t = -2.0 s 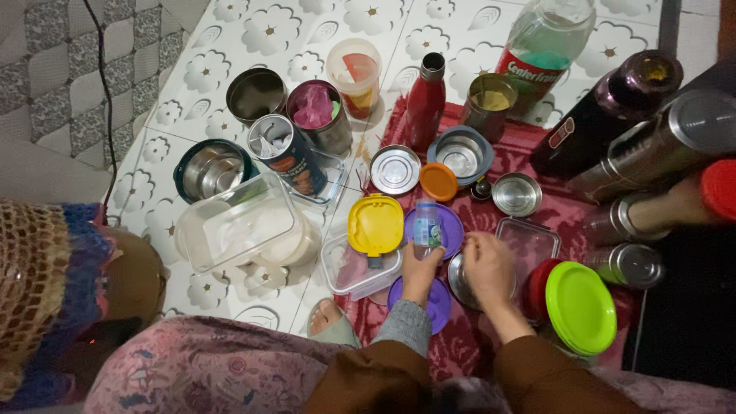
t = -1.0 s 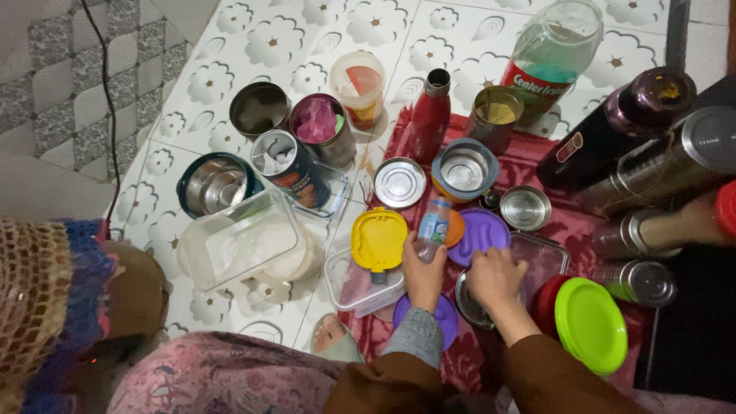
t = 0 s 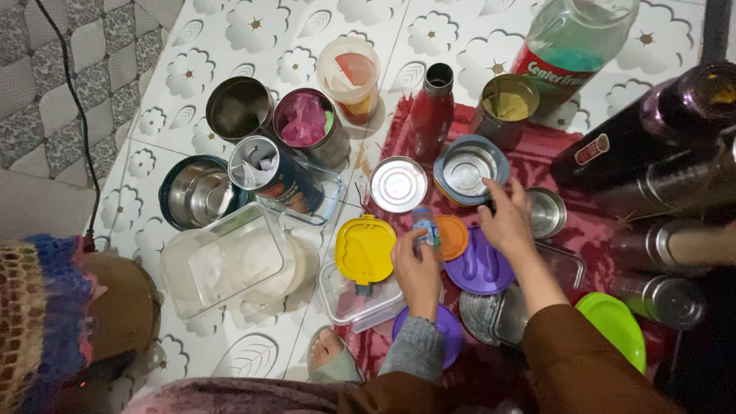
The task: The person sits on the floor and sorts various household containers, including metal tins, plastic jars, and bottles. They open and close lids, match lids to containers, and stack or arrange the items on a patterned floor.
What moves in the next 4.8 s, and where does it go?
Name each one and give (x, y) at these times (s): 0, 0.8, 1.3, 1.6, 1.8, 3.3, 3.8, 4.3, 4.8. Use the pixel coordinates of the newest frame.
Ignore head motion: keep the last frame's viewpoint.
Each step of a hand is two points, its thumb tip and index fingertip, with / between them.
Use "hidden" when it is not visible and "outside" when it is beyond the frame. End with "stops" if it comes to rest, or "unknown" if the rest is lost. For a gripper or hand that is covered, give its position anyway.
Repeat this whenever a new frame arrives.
small clear bottle with blue label: (425, 230) hidden hidden hidden hidden (408, 258) stops
red steel bottle: (431, 115) (431, 115) (433, 116) (439, 124) (437, 126) (497, 281) (496, 281) (500, 277) (503, 278)
steel bottle cap: (489, 206) (498, 213) (499, 138) (512, 121) (547, 123) (551, 278) (555, 306) (542, 310) (546, 311)
blue and yellow steel-lined lunch bowl: (470, 170) (464, 183) (459, 193) stops
left hand: (424, 245)/(423, 234) (431, 184)/(419, 174) (457, 137)/(412, 100) (466, 145)/(419, 105) (469, 147)/(410, 103) (518, 308)/(482, 247) (514, 305)/(483, 248) (520, 301)/(491, 243) (520, 299)/(493, 241)
right hand: (481, 209)/(485, 179) (492, 221)/(502, 199) (520, 154)/(522, 146) (544, 137)/(540, 114) (573, 154)/(598, 87) (553, 269)/(534, 197) (549, 285)/(522, 215) (547, 296)/(512, 227) (543, 293)/(519, 228)

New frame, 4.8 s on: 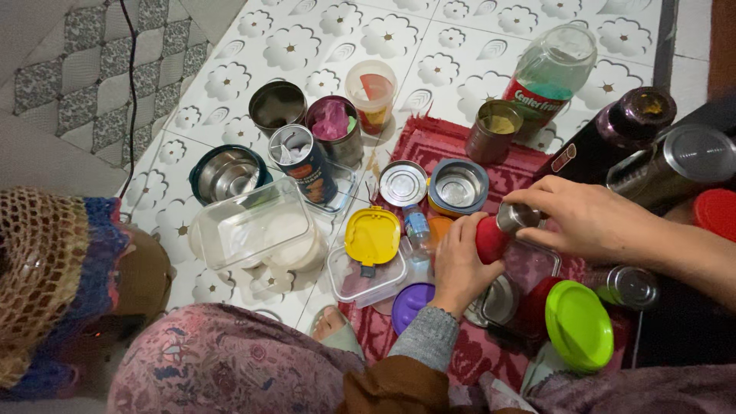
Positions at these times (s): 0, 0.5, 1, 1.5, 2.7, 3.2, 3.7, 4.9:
steel bottle cap: (517, 215) (514, 228) (528, 233) (505, 225) (503, 218) (499, 216) (494, 222) (499, 225)
left hand: (501, 261)/(483, 213) (502, 265)/(483, 216) (505, 273)/(495, 222) (505, 245)/(494, 213) (506, 242)/(490, 211) stops
right hand: (518, 238)/(503, 195) (531, 249)/(487, 212) (517, 249)/(541, 224) (517, 249)/(489, 212) (497, 234)/(511, 208) (492, 231)/(509, 211) (503, 243)/(482, 207) (506, 245)/(489, 208)

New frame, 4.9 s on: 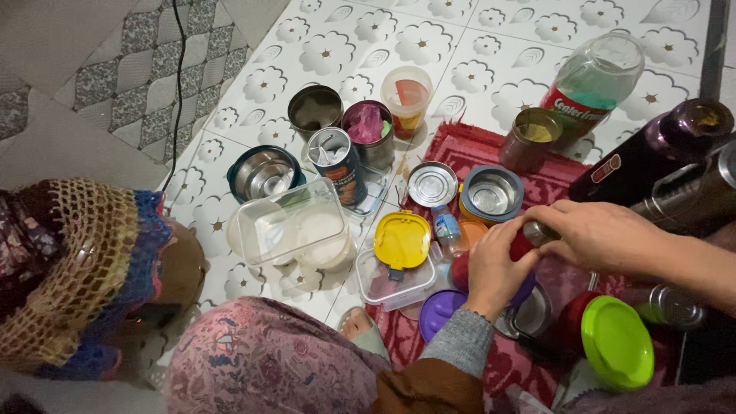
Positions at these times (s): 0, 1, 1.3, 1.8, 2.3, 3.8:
red steel bottle: (516, 246) (512, 249) (508, 253) (511, 254) (507, 253) (594, 149)
steel bottle cap: (538, 231) (532, 237) hidden hidden hidden (632, 108)
left hand: (542, 250)/(523, 218) (534, 263)/(514, 223) (531, 273)/(509, 234) (530, 272)/(508, 234) (533, 269)/(508, 231) (557, 234)/(557, 216)
right hand: (545, 252)/(528, 214) (527, 256)/(523, 219) (520, 252)/(528, 229) (515, 246)/(528, 230) (513, 235)/(529, 226) (607, 109)/(645, 103)

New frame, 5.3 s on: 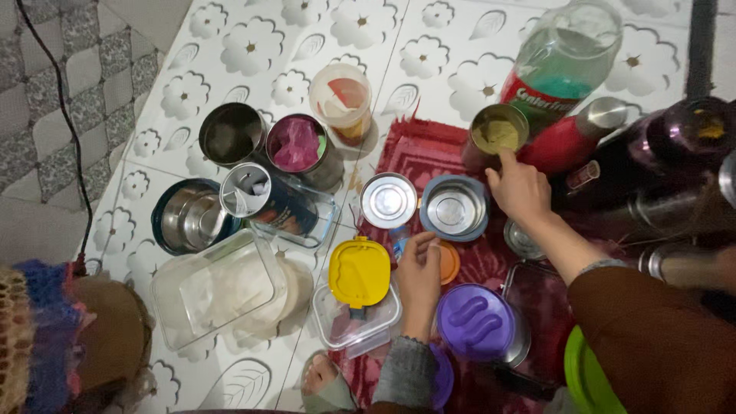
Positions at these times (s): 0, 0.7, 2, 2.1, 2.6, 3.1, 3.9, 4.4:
steel tin of yellowish powder: (496, 139) (503, 195) (487, 255) (484, 253) (466, 256) (466, 256) (466, 256) (448, 283)
round steel tin lid: (522, 238) (522, 238) (522, 238) (522, 238) (522, 238) (523, 235) (541, 214) (452, 273)
left hand: (434, 243)/(433, 236) (478, 276)/(472, 258) (445, 291)/(437, 277) (444, 289)/(436, 277) (441, 281)/(438, 269) (445, 272)/(439, 267) (443, 268)/(442, 262) (436, 276)/(433, 257)
right hand: (486, 173)/(502, 154) (512, 235)/(517, 230) (487, 288)/(498, 286) (482, 286)/(494, 285) (500, 278)/(505, 262) (503, 256)/(512, 250) (560, 216)/(558, 208) (451, 281)/(475, 236)

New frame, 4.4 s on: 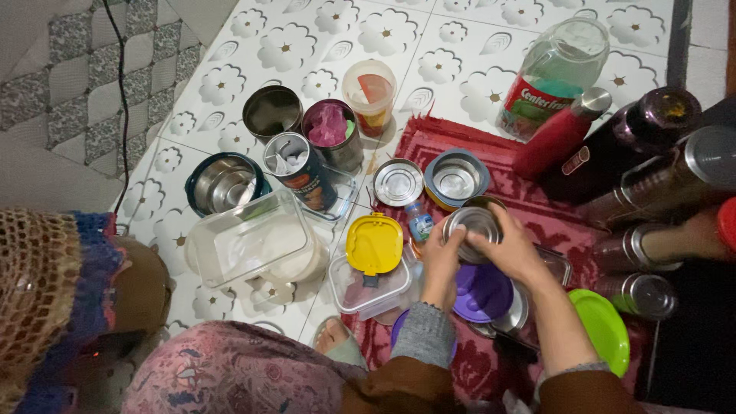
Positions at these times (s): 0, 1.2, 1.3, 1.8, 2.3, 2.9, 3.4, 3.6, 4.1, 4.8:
steel tin of yellowish powder: (469, 237) (474, 231) (474, 231) (473, 230) (472, 231) (529, 210) (538, 195) stops
round steel tin lid: (473, 230) (479, 219) (478, 219) (477, 218) (475, 220) (537, 204) (546, 188) stops
left hand: (461, 227)/(457, 216) (456, 236)/(456, 228) (456, 237)/(455, 228) (454, 236)/(456, 227) (456, 238)/(453, 228) (501, 247)/(493, 231) (505, 255)/(499, 239) (499, 248)/(495, 236) (407, 237)/(408, 232) (389, 251)/(389, 244)
right hand: (471, 237)/(492, 204) (460, 237)/(495, 195) (459, 238)/(494, 195) (458, 237)/(491, 196) (462, 240)/(486, 201) (507, 219)/(557, 185) (526, 218)/(549, 195) (519, 217)/(533, 204) (473, 236)/(476, 232) (436, 255)/(441, 253)

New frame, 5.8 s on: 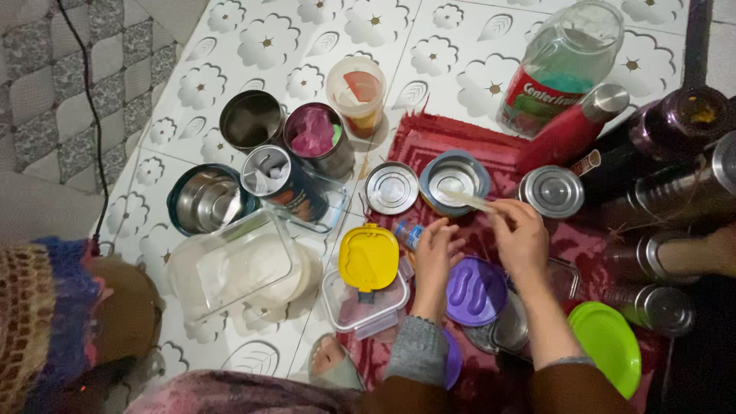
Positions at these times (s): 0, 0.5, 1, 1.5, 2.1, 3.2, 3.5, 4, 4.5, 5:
translucent round plastic lid: (465, 199) (453, 157) (464, 168) (484, 216) (486, 225) (474, 227) (469, 254) stops
blue and yellow steel-lined lunch bowl: (453, 182) (452, 185) (461, 201) (474, 230) (477, 234) (465, 228) stops
yellow and grey clip lid: (368, 256) (368, 256) (368, 256) (368, 256) (368, 256) (366, 262) (368, 263) (443, 243) (470, 241) (478, 230)
left hand: (444, 230)/(447, 221) (436, 201)/(430, 193) (436, 205)/(428, 198) (448, 228)/(436, 222) (449, 233)/(437, 226) (401, 265)/(383, 259) (394, 274)/(390, 272) (443, 240)/(439, 236) (463, 265)/(458, 259) (447, 280)/(433, 247)
right hand: (493, 218)/(495, 206) (464, 213)/(468, 200) (474, 217)/(494, 197) (498, 234)/(503, 227) (498, 238)/(507, 229) (472, 238)/(494, 214) (483, 239)/(494, 230) (485, 233)/(473, 235) (506, 243)/(502, 235) (512, 245)/(514, 231)

